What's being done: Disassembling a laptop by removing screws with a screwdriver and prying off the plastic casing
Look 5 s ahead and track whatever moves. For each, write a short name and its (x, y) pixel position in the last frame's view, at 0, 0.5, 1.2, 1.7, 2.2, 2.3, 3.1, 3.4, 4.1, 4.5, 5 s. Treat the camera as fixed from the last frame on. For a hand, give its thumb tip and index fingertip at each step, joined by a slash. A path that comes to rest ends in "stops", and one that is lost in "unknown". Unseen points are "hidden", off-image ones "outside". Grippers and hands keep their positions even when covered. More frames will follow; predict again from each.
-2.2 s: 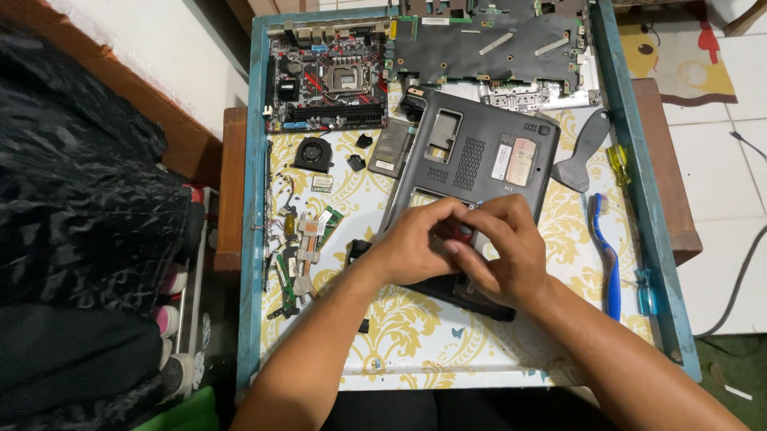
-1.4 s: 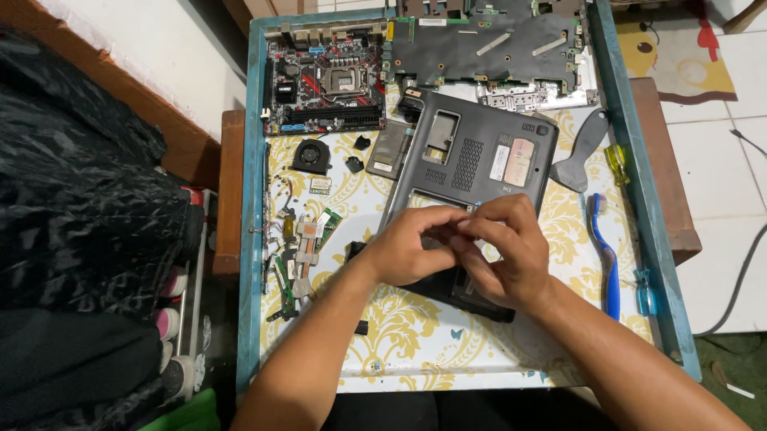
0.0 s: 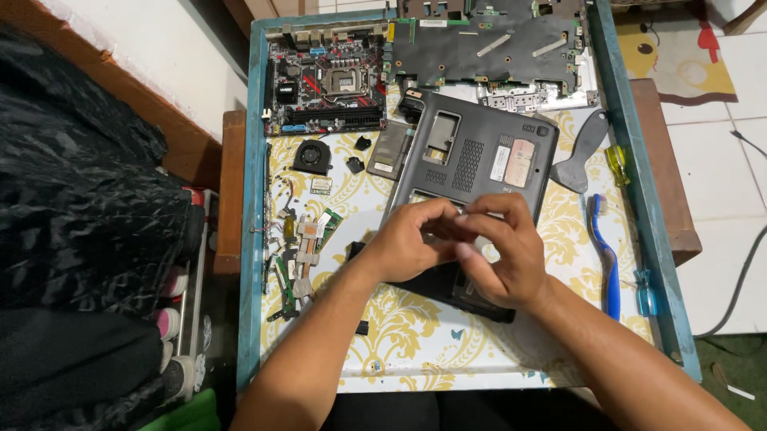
right hand: (465, 244)/(462, 219) (473, 236)/(464, 209) (457, 238)/(467, 208) (474, 228)/(467, 204) (463, 232)/(462, 211) (469, 231)/(460, 207) (460, 233)/(460, 208) (456, 240)/(465, 209) (459, 237)/(464, 209) (475, 228)/(467, 198) (467, 230)/(471, 195)

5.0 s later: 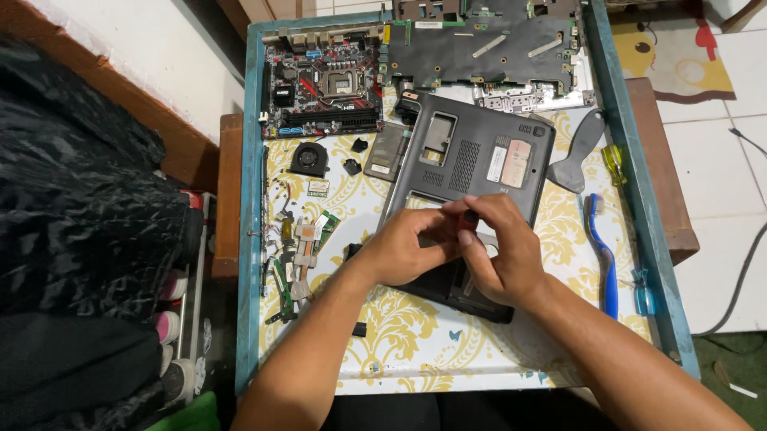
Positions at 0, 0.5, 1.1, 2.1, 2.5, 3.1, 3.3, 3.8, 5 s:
red-handled screwdriver: (467, 223) (456, 234) (459, 232) (460, 228) (459, 231) (465, 225) (467, 227) (462, 227) (535, 174)
left hand: (461, 250)/(463, 243) (462, 260)/(452, 236) (458, 251)/(459, 233) (459, 249)/(468, 233) (462, 249)/(460, 232) (457, 246)/(468, 226) (461, 248)/(464, 235) (452, 244)/(463, 228) (440, 223)/(441, 203)
right hand: (462, 231)/(465, 196) (445, 248)/(470, 210) (454, 241)/(459, 213) (455, 235)/(463, 208) (450, 241)/(460, 212) (455, 234)/(463, 203) (465, 234)/(462, 208) (469, 234)/(461, 206) (532, 168)/(560, 153)

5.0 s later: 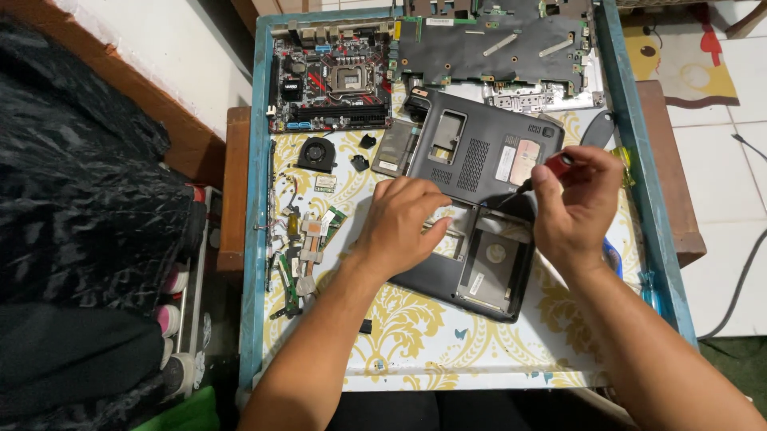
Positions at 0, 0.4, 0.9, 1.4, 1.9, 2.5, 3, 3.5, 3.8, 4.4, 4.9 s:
red-handled screwdriver: (545, 174) (525, 182) (523, 183) (524, 183) (512, 193) (490, 206) (493, 201) (498, 192) (495, 194) (499, 191) (497, 187)
black laptop bottom casing: (469, 202) (469, 202) (469, 202) (469, 202) (464, 216) (462, 225) stops
left hand: (447, 221)/(448, 201) (454, 225)/(455, 209) (454, 222)/(454, 207) (456, 240)/(459, 221) (449, 247)/(451, 247) (472, 227)/(491, 212) (482, 221)/(482, 210) (473, 223)/(476, 227) (482, 226)/(481, 223) (473, 227)/(480, 224) (474, 223)/(482, 219)
right hand: (542, 168)/(571, 154) (517, 181)/(548, 165) (514, 183)/(542, 166) (515, 183)/(542, 166) (502, 194)/(527, 174) (481, 207)/(493, 184) (484, 207)/(507, 171) (503, 201)/(512, 164) (494, 202)/(512, 162) (500, 197)/(511, 165) (498, 192)/(515, 156)

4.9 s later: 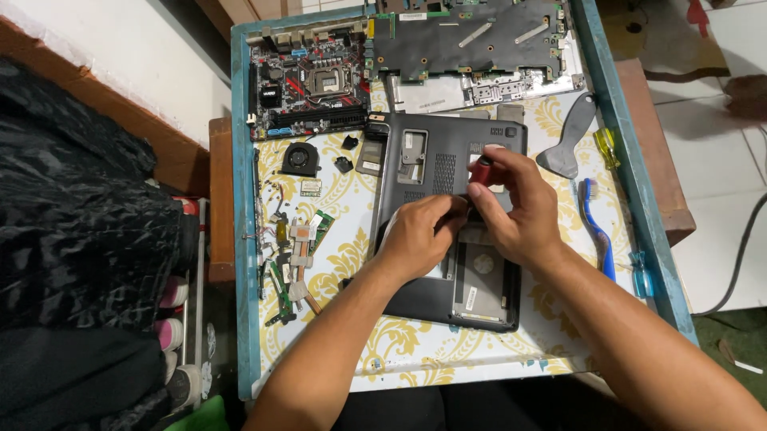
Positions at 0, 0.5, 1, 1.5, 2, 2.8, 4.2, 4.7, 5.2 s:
red-handled screwdriver: (478, 178) (477, 184) (474, 194) (476, 187) (466, 200) (478, 198) (468, 203) (459, 202) (463, 208)
left hand: (460, 217)/(467, 212) (464, 216)/(466, 217) (461, 222)/(458, 225) (465, 216)/(462, 223) (460, 222)/(458, 225) (466, 218)/(466, 219) (465, 217)/(458, 214) (460, 210)/(463, 210) (468, 218)/(464, 225)
right hand: (479, 183)/(493, 146) (475, 192)/(484, 154) (466, 203)/(475, 166) (478, 197)/(493, 157) (463, 208)/(470, 174) (465, 201)/(484, 180) (457, 209)/(468, 172) (452, 214)/(464, 180) (451, 216)/(464, 186)

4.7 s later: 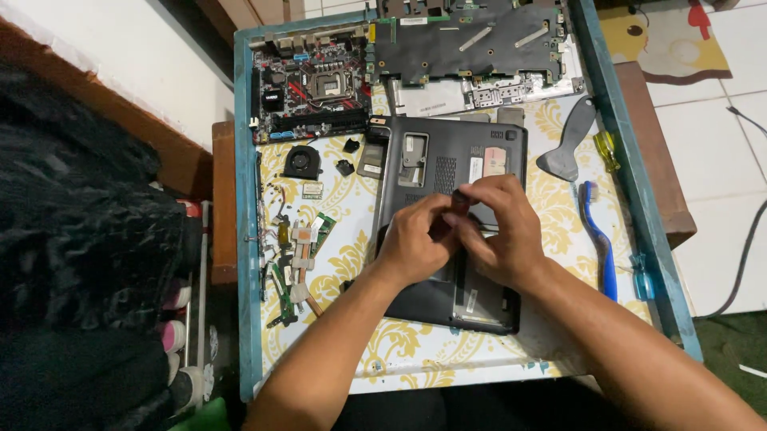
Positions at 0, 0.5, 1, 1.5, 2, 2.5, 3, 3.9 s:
red-handled screwdriver: (459, 205) (463, 211) (461, 210) (465, 211) (461, 208) (472, 198) (458, 205) (480, 194)
left hand: (460, 213)/(463, 213) (467, 221)/(464, 228) (461, 224)/(461, 226) (464, 217)/(462, 225) (462, 218)/(465, 220) (464, 221)/(459, 220) (464, 214)/(459, 223) (248, 263)/(238, 248)
right hand: (452, 216)/(464, 183) (451, 219)/(464, 189) (453, 219)/(463, 191) (452, 217)/(465, 187) (451, 219)/(462, 184) (458, 213)/(479, 170) (452, 217)/(468, 179) (470, 203)/(484, 175)

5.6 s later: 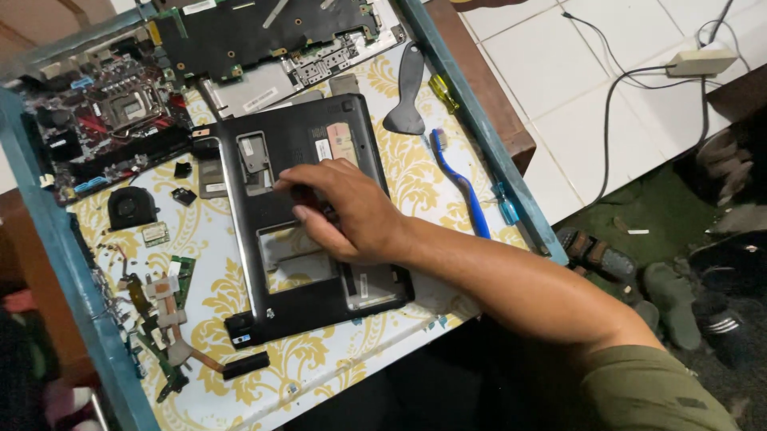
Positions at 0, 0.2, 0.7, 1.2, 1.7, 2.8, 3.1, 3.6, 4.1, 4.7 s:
red-handled screwdriver: (300, 195) (306, 207) (302, 205) (298, 203) (295, 202) (320, 170) (317, 173) (311, 179) (307, 184) (303, 189)
left hand: (7, 273)/(6, 246) (29, 305)/(26, 273) (159, 207)/(151, 187) (304, 223)/(313, 212) (303, 210)/(307, 206) (313, 211)/(309, 201) (310, 215)/(315, 206) (319, 214)/(315, 197) (321, 211)/(312, 197) (306, 207)/(309, 185)
right hand: (295, 207)/(281, 175) (298, 213)/(277, 190) (289, 206)/(268, 189) (287, 211)/(271, 190) (296, 216)/(289, 171) (316, 177)/(316, 134) (310, 188)/(304, 147) (306, 191)/(306, 144) (307, 194)/(294, 161) (308, 188)/(290, 164)

